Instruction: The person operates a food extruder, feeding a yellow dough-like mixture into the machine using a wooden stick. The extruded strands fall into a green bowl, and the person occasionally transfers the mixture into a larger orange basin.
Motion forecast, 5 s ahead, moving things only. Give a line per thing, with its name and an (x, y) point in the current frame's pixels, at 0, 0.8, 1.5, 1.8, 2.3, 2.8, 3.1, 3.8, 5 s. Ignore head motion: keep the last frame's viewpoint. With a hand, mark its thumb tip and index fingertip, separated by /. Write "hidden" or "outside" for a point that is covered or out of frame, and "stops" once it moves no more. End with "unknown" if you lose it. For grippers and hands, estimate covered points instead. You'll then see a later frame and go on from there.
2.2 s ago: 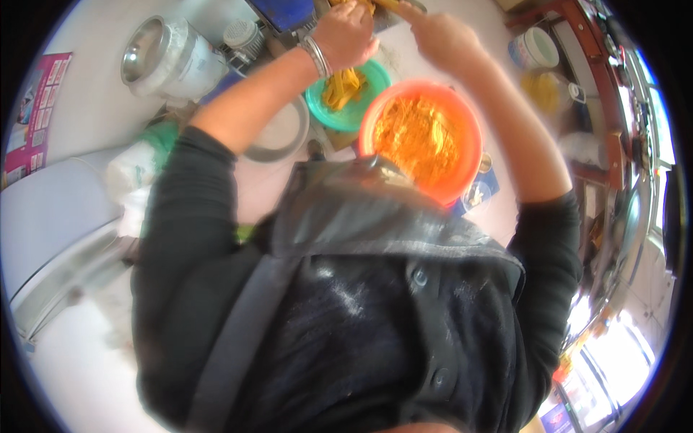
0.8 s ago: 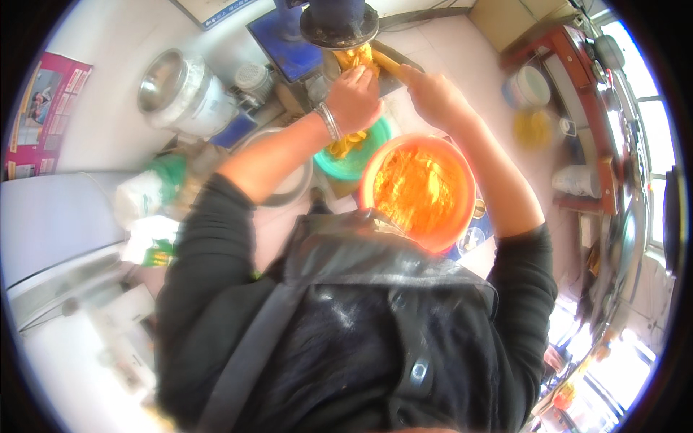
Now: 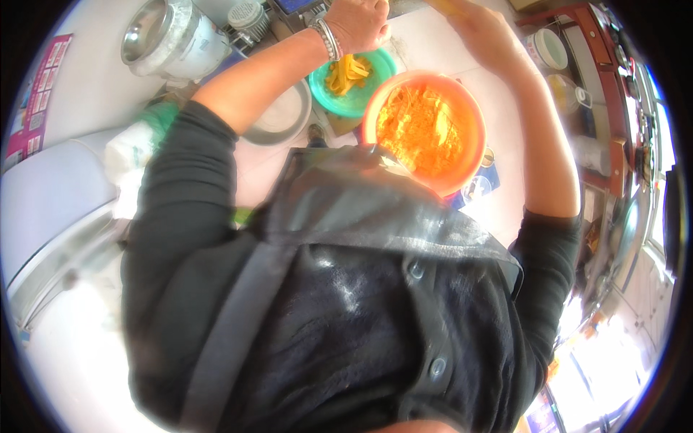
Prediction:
wooden stick: (444, 6) outside outside outside (410, 1) outside outside hidden outside
left hand: (384, 28)/outside (387, 30)/(386, 6) (389, 31)/(385, 10) (388, 30)/(390, 2) (378, 42)/(385, 6) (388, 37)/outside (374, 42)/(371, 5) (387, 25)/outside (384, 29)/(375, 4)
right hand: (452, 13)/outside (427, 8)/outside (424, 6)/outside (423, 9)/outside (448, 28)/(423, 4) (437, 21)/outside (440, 23)/outside (451, 33)/(432, 3) (435, 26)/outside

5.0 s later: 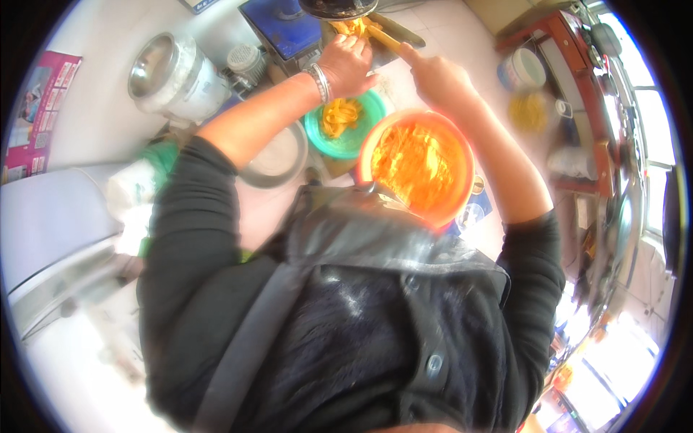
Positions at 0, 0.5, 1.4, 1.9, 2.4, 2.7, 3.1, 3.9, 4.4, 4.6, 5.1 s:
wooden stick: (388, 40) (387, 35) (386, 39) (459, 119) (452, 224) (453, 242) (455, 239) (440, 215) (434, 204) stops
left hand: (375, 74)/(366, 51) (378, 77)/(369, 51) (376, 91)/(375, 58) (354, 118)/(366, 102) (331, 146)/(327, 147) (342, 117)/(338, 119) (341, 115)/(339, 118) (335, 142)/(335, 143) (390, 198)/(401, 207) (393, 202)/(400, 206) (415, 193)/(415, 190)
right hand: (419, 69)/(403, 44) (413, 64)/(401, 44) (410, 74)/(397, 51) (453, 128)/(457, 108) (430, 229)/(435, 231) (428, 240)/(433, 240) (429, 237)/(433, 239) (424, 225)/(427, 226) (420, 221)/(426, 221) stops

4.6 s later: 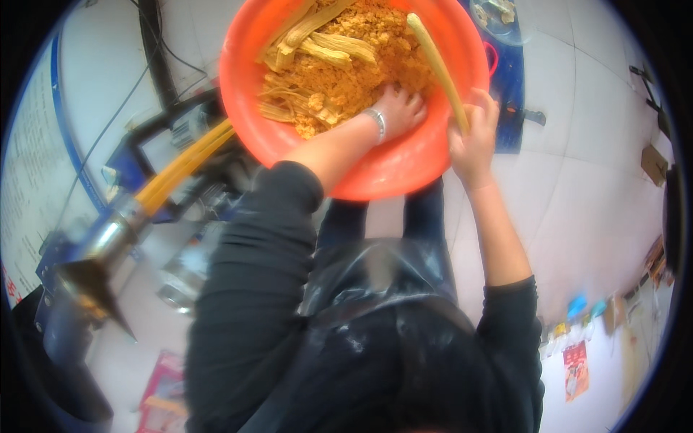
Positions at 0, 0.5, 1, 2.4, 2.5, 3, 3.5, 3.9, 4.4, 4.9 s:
wooden stick: (439, 70) (429, 67) (379, 61) (555, 45) (546, 36) (552, 52) (526, 62) outside (88, 296) (100, 293)
lump of yellow dough: (398, 95) (387, 103) (359, 122) (346, 115) (353, 116) (350, 112) (367, 110) (357, 118) (346, 98) (344, 95)
clear plastic bowl with scraps: (498, 16) (498, 16) (498, 16) (498, 16) (498, 16) (508, 60) (484, 77) (501, 101) hidden hidden
left hand: (408, 117)/(420, 107) (403, 85)/(401, 80) (344, 90)/(368, 88) (347, 94)/(353, 94) (348, 92)/(363, 97) (347, 100)/(352, 94) (360, 92)/(375, 93) (366, 118)/(370, 106) (321, 101)/(358, 85) (331, 91)/(351, 73)
right hand: (455, 117)/(460, 109) (450, 116)/(455, 106) (387, 120)/(386, 111) (522, 47)/(528, 60) (513, 39)/(520, 51) (526, 80)/(530, 86) (514, 86)/(523, 97) (538, 58)/(541, 66) (91, 307)/(78, 296) (102, 301)/(90, 284)

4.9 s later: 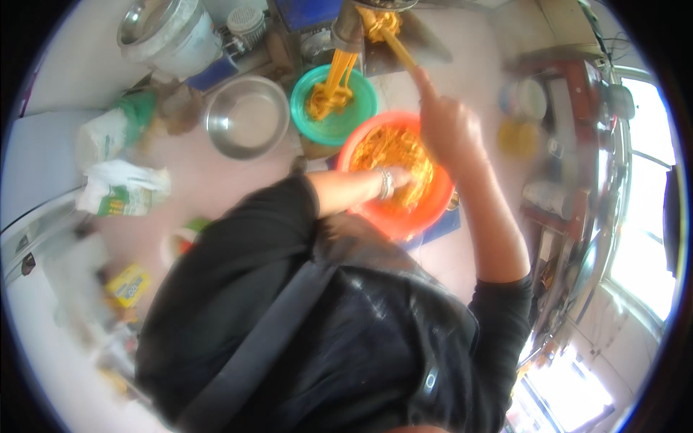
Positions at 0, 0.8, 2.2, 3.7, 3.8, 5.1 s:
wooden stick: (398, 50) (409, 51) (403, 44) (407, 45) (408, 45) (424, 48)
left hand: (421, 184)/(420, 185) (424, 188)/(423, 187) (422, 184)/(422, 183) (424, 201)/(421, 192) (423, 200)/(420, 192) (420, 192)/(420, 187)
right hand: (433, 112)/(422, 69) (436, 98)/(433, 61) (425, 96)/(417, 58) (422, 84)/(421, 55) (425, 86)/(424, 56) (435, 72)/(436, 49)

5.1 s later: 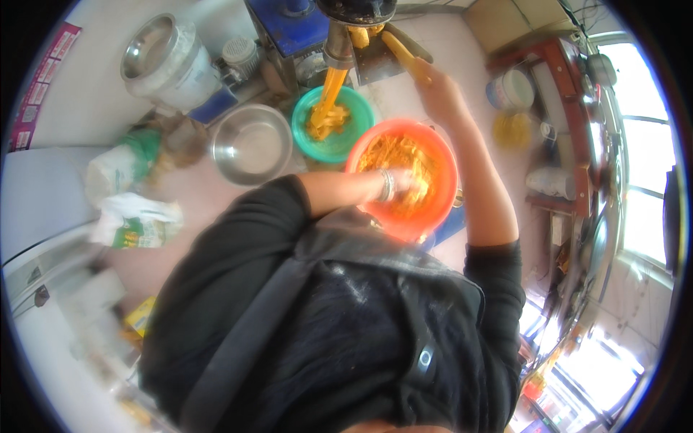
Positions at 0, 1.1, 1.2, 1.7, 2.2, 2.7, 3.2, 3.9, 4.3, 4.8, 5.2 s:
wooden stick: (405, 56) (390, 54) (399, 62) (395, 53) (387, 55) (395, 58) (391, 54) (389, 44) (438, 46) (422, 62) (407, 49)
lump of yellow dough: (414, 186) (417, 190) (418, 191) (421, 191) (422, 182) (423, 180) (407, 178) (374, 141) (380, 61) (378, 39) (366, 35)
left hand: (424, 190)/(423, 186) (421, 191)/(422, 190) (421, 191)/(422, 191) (420, 193)/(423, 191) (420, 182)/(425, 179) (422, 181)/(426, 174) (398, 175)/(405, 168) (359, 138)/(375, 121) (374, 72)/(375, 56) (391, 62)/(393, 39) (397, 74)/(386, 37)
right hand: (417, 76)/(415, 55) (410, 78)/(405, 65) (415, 83)/(410, 69) (412, 90)/(408, 65) (412, 92)/(405, 65) (417, 90)/(412, 65) (409, 82)/(404, 60) (409, 73)/(398, 50) (456, 72)/(449, 51) (449, 96)/(439, 69) (435, 82)/(421, 59)

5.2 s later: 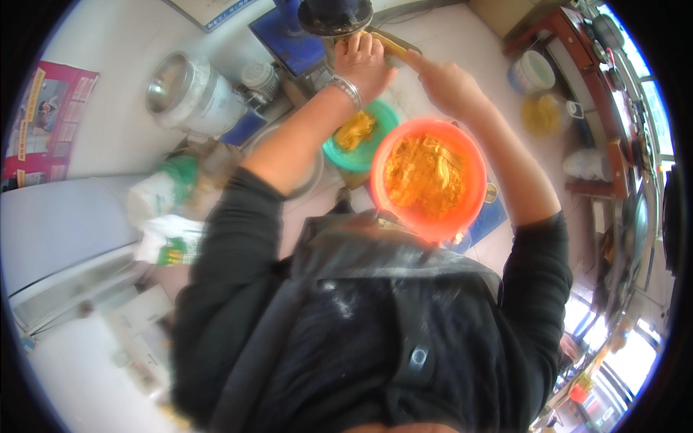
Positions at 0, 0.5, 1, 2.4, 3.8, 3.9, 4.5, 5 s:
wooden stick: (394, 48) (385, 46) (498, 136) (488, 137) (393, 51) (388, 50) (401, 55) (394, 46)
strip of stuck-together yellow dough strands: hidden hidden (463, 162) (450, 184) (382, 61) (381, 61) (385, 70) (389, 61)
left hand: (394, 74)/(375, 40) (381, 88)/(376, 48) (420, 169)/(426, 167) (453, 170)/(455, 173) (364, 104)/(357, 69) (365, 101)/(362, 63) (376, 87)/(370, 58) (380, 79)/(374, 63)
right hand: (429, 75)/(411, 54) (403, 60)/(383, 44) (494, 156)/(492, 150) (465, 162)/(466, 158) (426, 83)/(411, 58) (418, 82)/(404, 55) (440, 78)/(423, 58) (426, 64)/(408, 46)

